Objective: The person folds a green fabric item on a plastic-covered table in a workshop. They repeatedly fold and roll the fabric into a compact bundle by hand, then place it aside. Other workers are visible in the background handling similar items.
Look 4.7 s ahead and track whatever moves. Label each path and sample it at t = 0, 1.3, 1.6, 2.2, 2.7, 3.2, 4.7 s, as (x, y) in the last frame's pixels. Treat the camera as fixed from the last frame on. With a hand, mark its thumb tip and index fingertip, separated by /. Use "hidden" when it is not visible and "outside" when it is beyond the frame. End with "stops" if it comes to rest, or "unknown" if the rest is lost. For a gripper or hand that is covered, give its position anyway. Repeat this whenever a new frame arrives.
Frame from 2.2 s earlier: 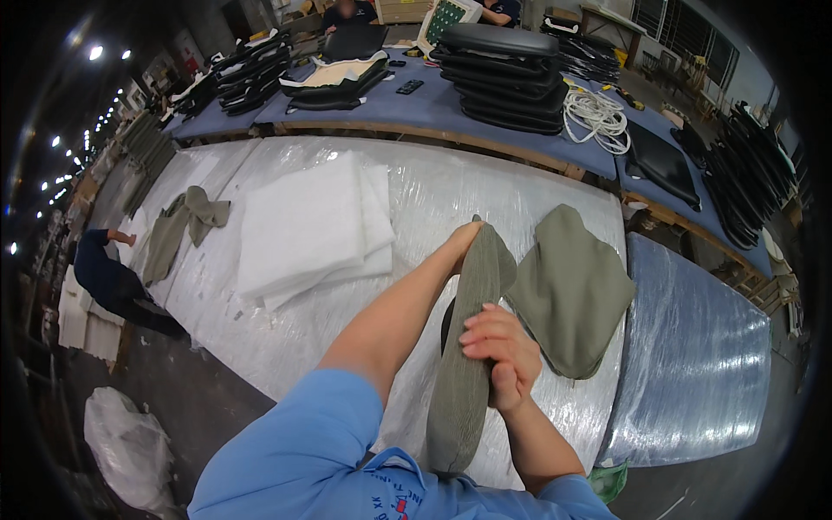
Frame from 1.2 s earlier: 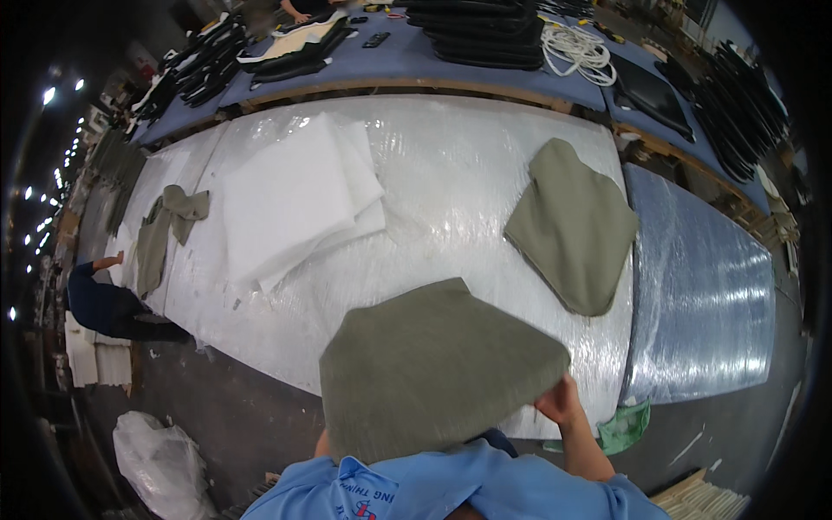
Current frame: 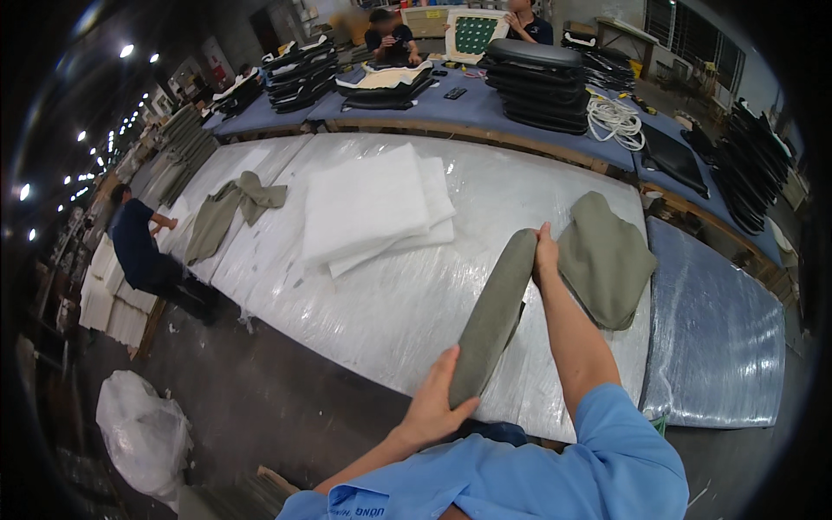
olive green fabric-covered cushion: (494, 320) (526, 319) (523, 323) (522, 332) (508, 341) (493, 350) (502, 406)
left hand: (474, 397)/(451, 346) (548, 263)/(534, 240) (534, 229)/(532, 229) (514, 248)/(524, 259) (497, 275)/(502, 282) (509, 332)/(486, 283) (517, 406)/(530, 411)
right hand: (547, 221)/(527, 230) (539, 221)/(539, 226) (536, 219)/(544, 232) (537, 221)/(527, 233) (511, 251)/(506, 262) (558, 274)/(536, 282) (497, 446)/(496, 441)

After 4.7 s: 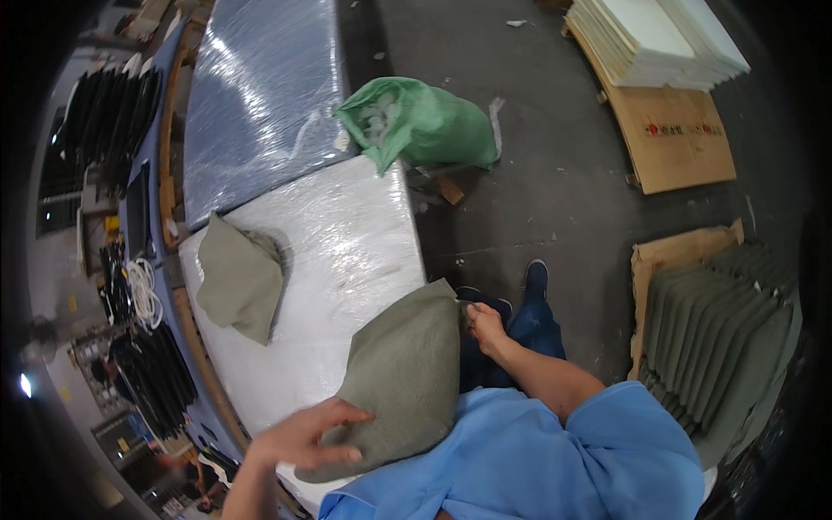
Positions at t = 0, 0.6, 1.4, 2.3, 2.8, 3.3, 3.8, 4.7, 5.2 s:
olive green fabric-covered cushion: (397, 383) (415, 391) (443, 398) (437, 412) (439, 400) (453, 406) (462, 397) (405, 392) (399, 396)
left hand: (362, 442)/(368, 404) (461, 309)/(459, 300) (478, 285)/(465, 290) (496, 298)/(482, 305) (485, 294)/(472, 299) (493, 289)/(483, 295) (490, 284)/(479, 291) (409, 341)/(422, 339) (406, 447)/(377, 415)
right hand: (465, 304)/(461, 307) (481, 329)/(471, 331) (470, 313)/(472, 318) (477, 334)/(477, 341) (476, 319)/(474, 324) (477, 315)/(480, 320) (471, 311)/(473, 315) (457, 357)/(434, 358) (463, 306)/(449, 314)

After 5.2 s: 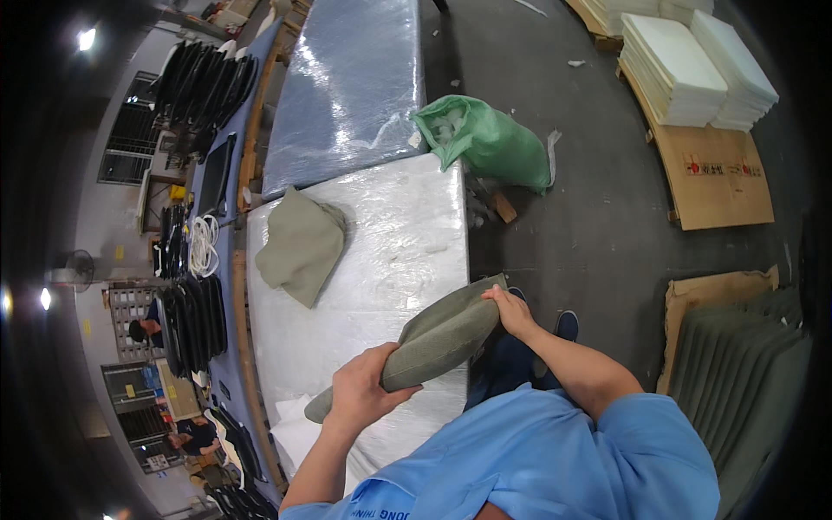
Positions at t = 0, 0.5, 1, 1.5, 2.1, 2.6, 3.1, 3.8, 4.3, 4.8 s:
olive green fabric-covered cushion: (422, 348) (388, 370) (349, 414) (313, 439) (286, 449) (285, 446) (294, 455) (297, 454) (299, 450) (290, 439)
left hand: (417, 388)/(399, 345) (362, 448)/(330, 425) (371, 467)/(336, 459) (335, 445)/(291, 454) (296, 450)/(269, 448) (291, 447)/(277, 446) (291, 460)/(298, 457) (326, 456)/(302, 450) (327, 464)/(304, 451) (309, 465)/(281, 454)
right hand: (496, 286)/(483, 297) (503, 316)/(499, 304) (361, 421)/(333, 400) (284, 409)/(284, 400) (299, 452)/(265, 437) (292, 451)/(269, 435) (287, 457)/(288, 443) (281, 458)/(291, 440) (287, 452)/(300, 438) (310, 457)/(277, 438)

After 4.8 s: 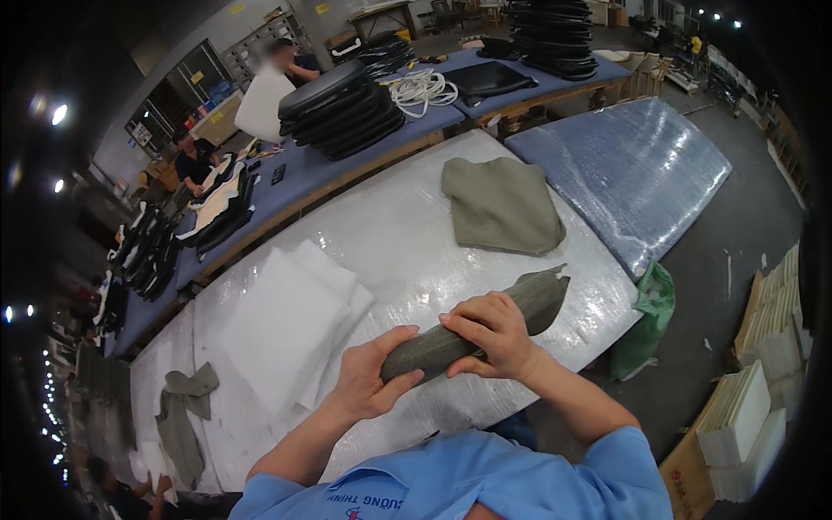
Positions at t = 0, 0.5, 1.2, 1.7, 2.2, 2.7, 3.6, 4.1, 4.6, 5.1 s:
olive green fabric-covered cushion: (455, 338) (434, 336) (483, 384) (514, 411) (519, 411) (522, 413) (513, 412) (517, 403) (515, 403) (529, 394)
left hand: (420, 373)/(415, 334) (407, 367)/(396, 342) (479, 394)/(495, 368) (513, 380)/(507, 363) (526, 368)/(514, 351) (538, 340)/(531, 341) (524, 338)/(510, 345) (528, 330)/(515, 339) (511, 333)/(496, 343) (459, 382)/(456, 369)
right hand: (449, 373)/(445, 321) (419, 358)/(422, 328) (551, 376)/(543, 367) (557, 347)/(566, 340) (552, 347)/(554, 341) (543, 341)/(550, 342) (537, 330)/(541, 343) (537, 322)/(542, 337) (537, 323)/(542, 338) (595, 345)/(587, 345)

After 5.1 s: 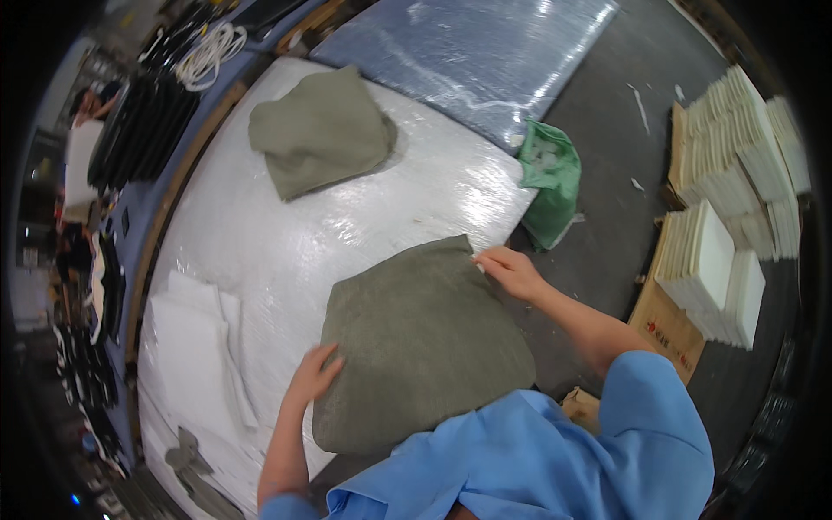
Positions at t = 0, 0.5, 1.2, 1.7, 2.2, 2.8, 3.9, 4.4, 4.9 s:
olive green fabric-covered cushion: (419, 344) (350, 341) (258, 408) (237, 393) (232, 403) (237, 415) (274, 432) (308, 405) (300, 414)
left hand: (341, 360)/(335, 343) (251, 390)/(263, 380) (278, 436)/(222, 419) (256, 444)/(212, 431) (250, 455)/(228, 446) (255, 460)/(216, 440) (316, 489)/(288, 454) (301, 451)/(301, 419) (275, 386)/(279, 350)
right hand: (475, 261)/(468, 260) (451, 251)/(396, 270) (269, 444)/(236, 392) (255, 436)/(218, 403) (245, 449)/(227, 419) (261, 429)/(221, 411) (304, 475)/(277, 461) (301, 450)/(278, 426) (304, 342)/(296, 298)

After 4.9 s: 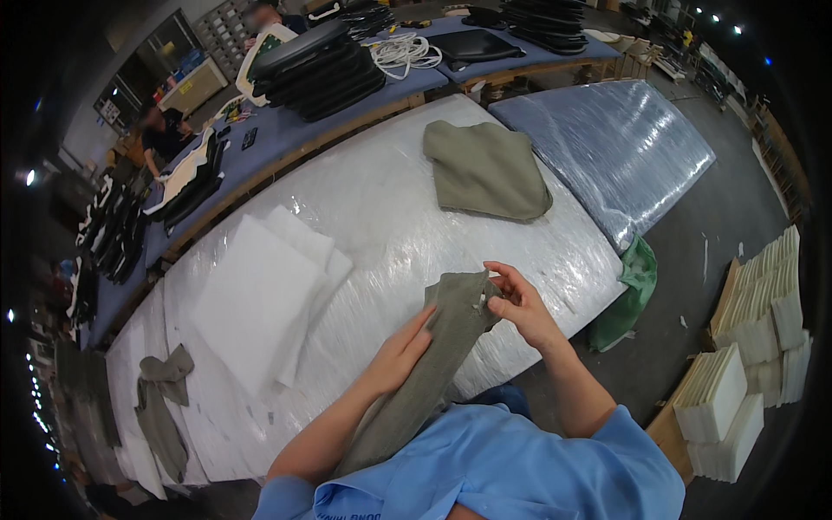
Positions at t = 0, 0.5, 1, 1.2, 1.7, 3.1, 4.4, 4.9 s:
olive green fabric-covered cushion: (426, 370) (421, 368) (418, 365) (421, 359) (402, 330) (421, 303) (426, 320) (432, 330)
left hand: (426, 332)/(430, 307) (457, 285)/(469, 287) (439, 283)/(438, 271) (419, 397)/(407, 328) (395, 325)/(378, 272) (431, 314)/(405, 263) (447, 400)/(454, 364) (432, 315)/(431, 265)
right hand: (489, 301)/(488, 268) (462, 319)/(471, 302) (458, 305)/(466, 309) (456, 298)/(465, 304) (434, 308)/(453, 267) (466, 314)/(439, 275) (422, 209)/(414, 202) (426, 212)/(419, 200)

